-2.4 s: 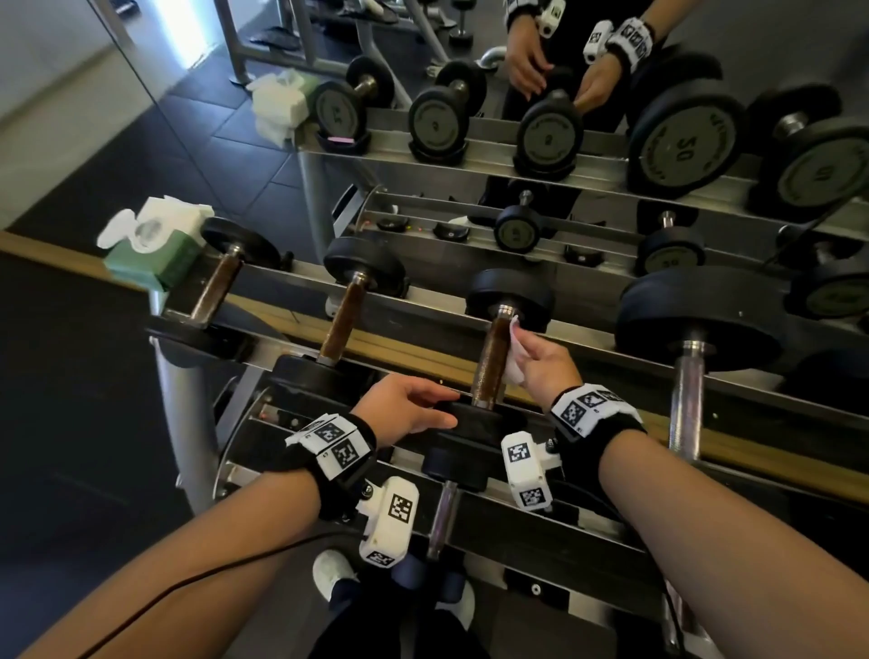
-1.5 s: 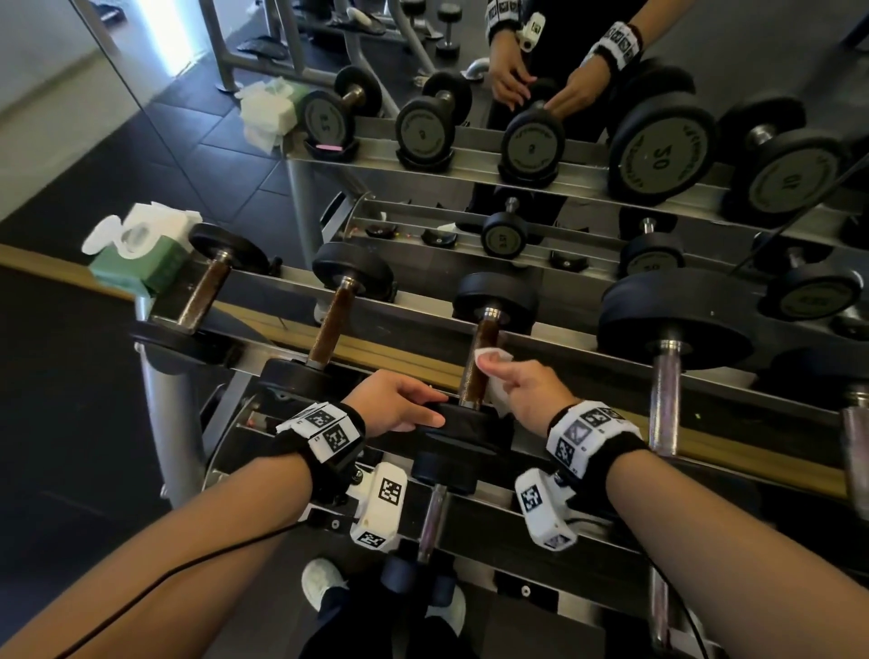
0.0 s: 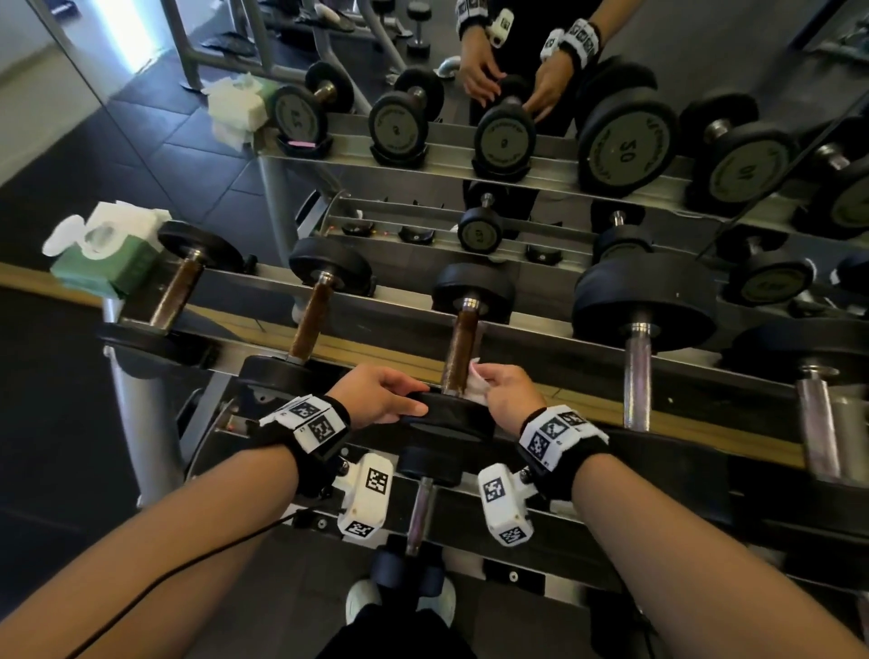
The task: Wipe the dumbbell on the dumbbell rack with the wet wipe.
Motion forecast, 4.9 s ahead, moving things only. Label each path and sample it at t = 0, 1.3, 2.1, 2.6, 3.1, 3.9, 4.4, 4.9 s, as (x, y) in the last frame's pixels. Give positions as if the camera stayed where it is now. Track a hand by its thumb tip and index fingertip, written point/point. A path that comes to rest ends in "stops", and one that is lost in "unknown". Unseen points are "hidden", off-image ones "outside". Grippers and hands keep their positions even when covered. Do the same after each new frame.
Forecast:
white wet wipe: (475, 380) (463, 352) (458, 480) (487, 546) (443, 513) (443, 523) (438, 547) (420, 526)
left hand: (422, 412)/(430, 390) (423, 411)/(430, 394) (357, 513)/(357, 496) (388, 579)/(386, 563) (406, 564)/(379, 542) (404, 562)/(380, 543) (403, 564)/(378, 544) (416, 566)/(372, 545)
right hand: (461, 378)/(452, 386) (479, 383)/(456, 359) (474, 467)/(457, 468) (491, 543)/(487, 530) (445, 504)/(439, 495) (437, 512)/(431, 510) (423, 539)/(420, 536) (432, 539)/(413, 535)

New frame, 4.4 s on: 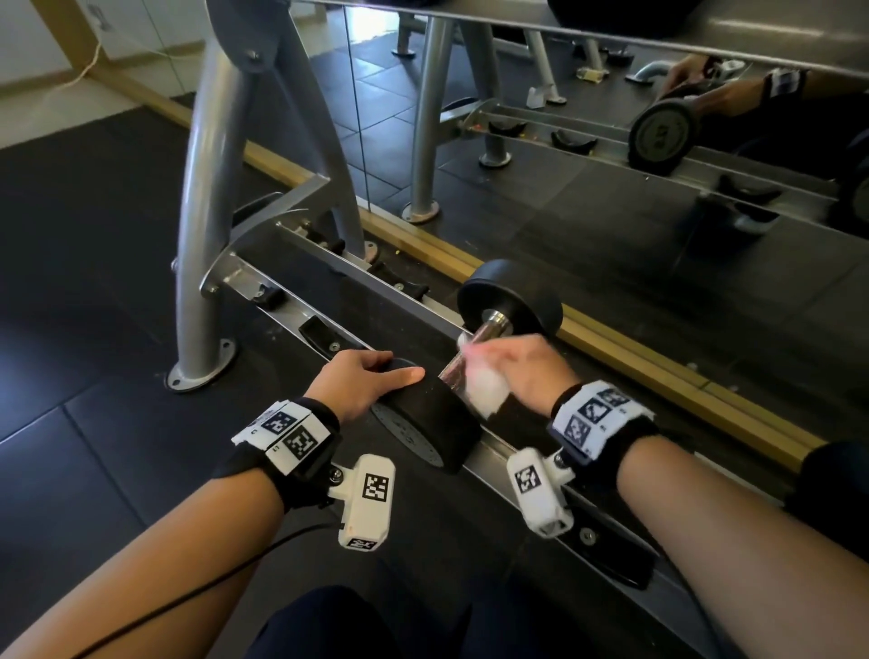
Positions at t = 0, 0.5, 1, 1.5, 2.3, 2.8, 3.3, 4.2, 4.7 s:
white wet wipe: (483, 379) (465, 354) (464, 347) (457, 363) (473, 333) (499, 342) (480, 404) (480, 382) (489, 384)
left hand: (420, 370)/(393, 352) (438, 385)/(385, 348) stops
right hand: (466, 346)/(461, 353) (476, 381)/(449, 367) (478, 362)/(452, 343) (489, 390)/(432, 364) (482, 347)/(472, 323) (495, 323)/(483, 327) (459, 368)/(457, 387) (480, 356)/(471, 365) (487, 368)/(483, 362)

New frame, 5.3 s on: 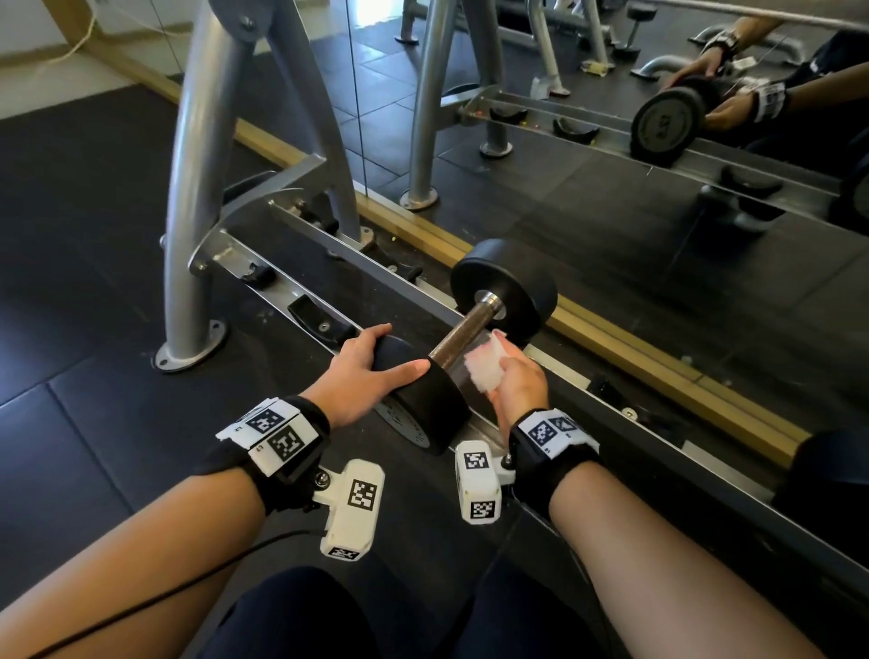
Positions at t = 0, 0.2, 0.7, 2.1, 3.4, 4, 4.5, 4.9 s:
white wet wipe: (485, 363) (468, 364) (480, 351) (449, 295) (432, 338) (431, 345) (427, 311) (441, 350)
left hand: (423, 363)/(389, 324) (422, 365)/(389, 325) (423, 364)/(389, 325) (423, 362)/(387, 323) (423, 365)/(370, 308) stops
right hand: (492, 364)/(484, 340) (475, 356)/(464, 351) (491, 353)/(480, 327) (460, 266)/(445, 283) (435, 323)/(425, 350) (434, 343)/(424, 362) (444, 310)/(426, 319) (448, 352)/(445, 372)

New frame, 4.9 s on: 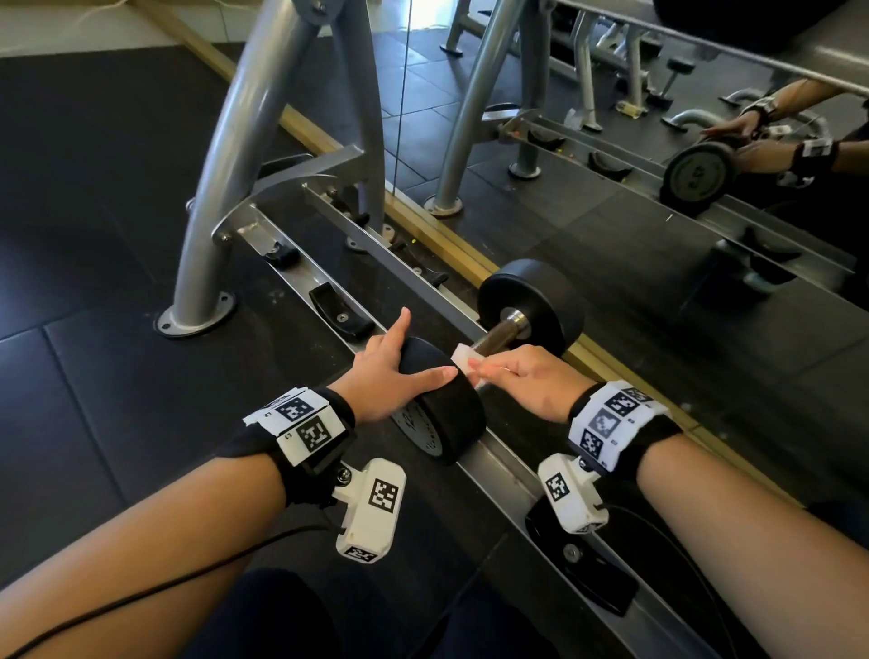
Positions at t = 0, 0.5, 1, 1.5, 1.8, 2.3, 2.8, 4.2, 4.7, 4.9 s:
white wet wipe: (467, 360) (489, 328) (497, 404) (500, 361) (490, 372) (483, 384) (487, 394) (487, 353) (457, 325) (434, 306)
left hand: (449, 372)/(404, 308) (449, 372)/(407, 310) (450, 374)/(402, 318) (450, 374)/(413, 319) (450, 374)/(417, 322) (450, 375)/(418, 323) (452, 376)/(418, 323) (451, 339)/(452, 303) (435, 314)/(428, 316) (429, 289)/(435, 286)
right hand: (475, 364)/(467, 383) (498, 334)/(480, 325) (499, 374)/(484, 392) (508, 344)/(506, 334) (491, 349)/(479, 365) (480, 373)/(465, 374) (480, 381)/(466, 380) (496, 334)/(496, 335) (494, 362)/(499, 341) (484, 396)/(477, 379)

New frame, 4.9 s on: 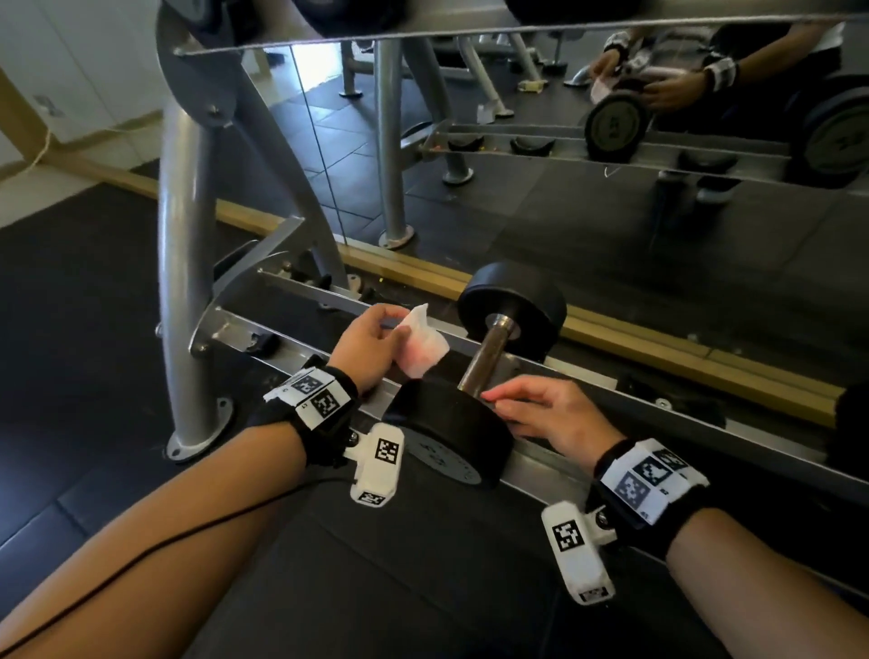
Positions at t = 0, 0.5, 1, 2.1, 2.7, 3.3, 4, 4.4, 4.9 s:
white wet wipe: (420, 342) (426, 337) (463, 357) (450, 365) (451, 370) (467, 266) hidden outside outside
left hand: (408, 328)/(413, 323) (437, 323)/(449, 320) (475, 355)/(492, 359) (448, 353)/(466, 365) (439, 364)/(464, 373) (450, 250)/(454, 248) unknown
right hand: (498, 410)/(485, 397) (497, 445)/(483, 405) (495, 445)/(485, 401) (494, 444)/(486, 402) (494, 446)/(487, 404) (566, 407)/(543, 386) unknown

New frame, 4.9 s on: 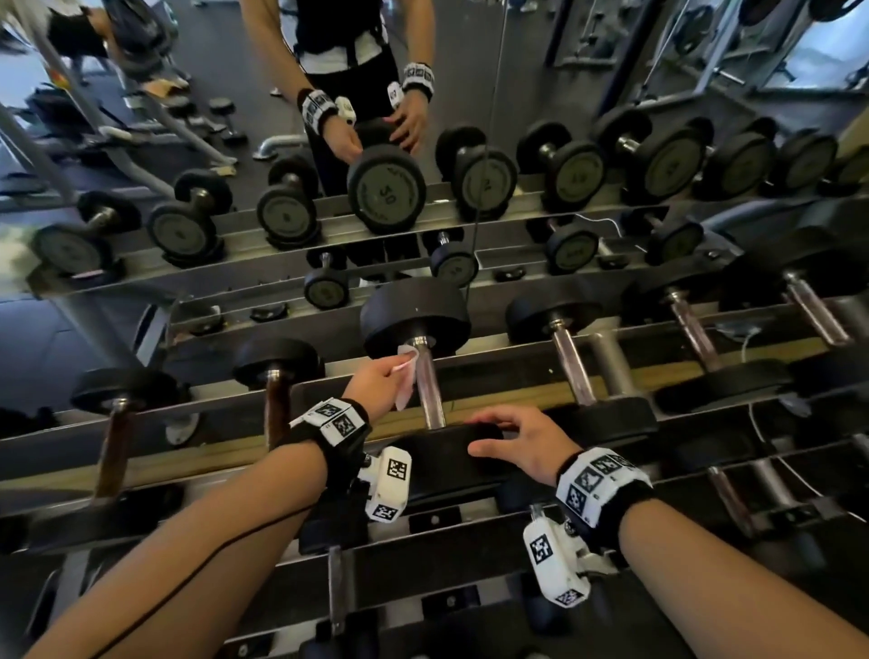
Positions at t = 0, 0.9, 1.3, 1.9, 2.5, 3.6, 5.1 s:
white wet wipe: (405, 376) (394, 374) (417, 406) (454, 337) (442, 382) (443, 399) (447, 385)
left hand: (411, 367)/(425, 364) (396, 367)/(409, 363) (432, 405)/(436, 416) (420, 349)/(454, 342) (416, 398)/(446, 386) (408, 415)/(456, 413) (405, 391)/(455, 388)
right hand: (469, 453)/(464, 428) (468, 449)/(467, 427) (465, 450)/(465, 430) (470, 445)/(472, 420) (471, 445)/(475, 421) (475, 442)/(488, 410) (477, 441)/(485, 414)

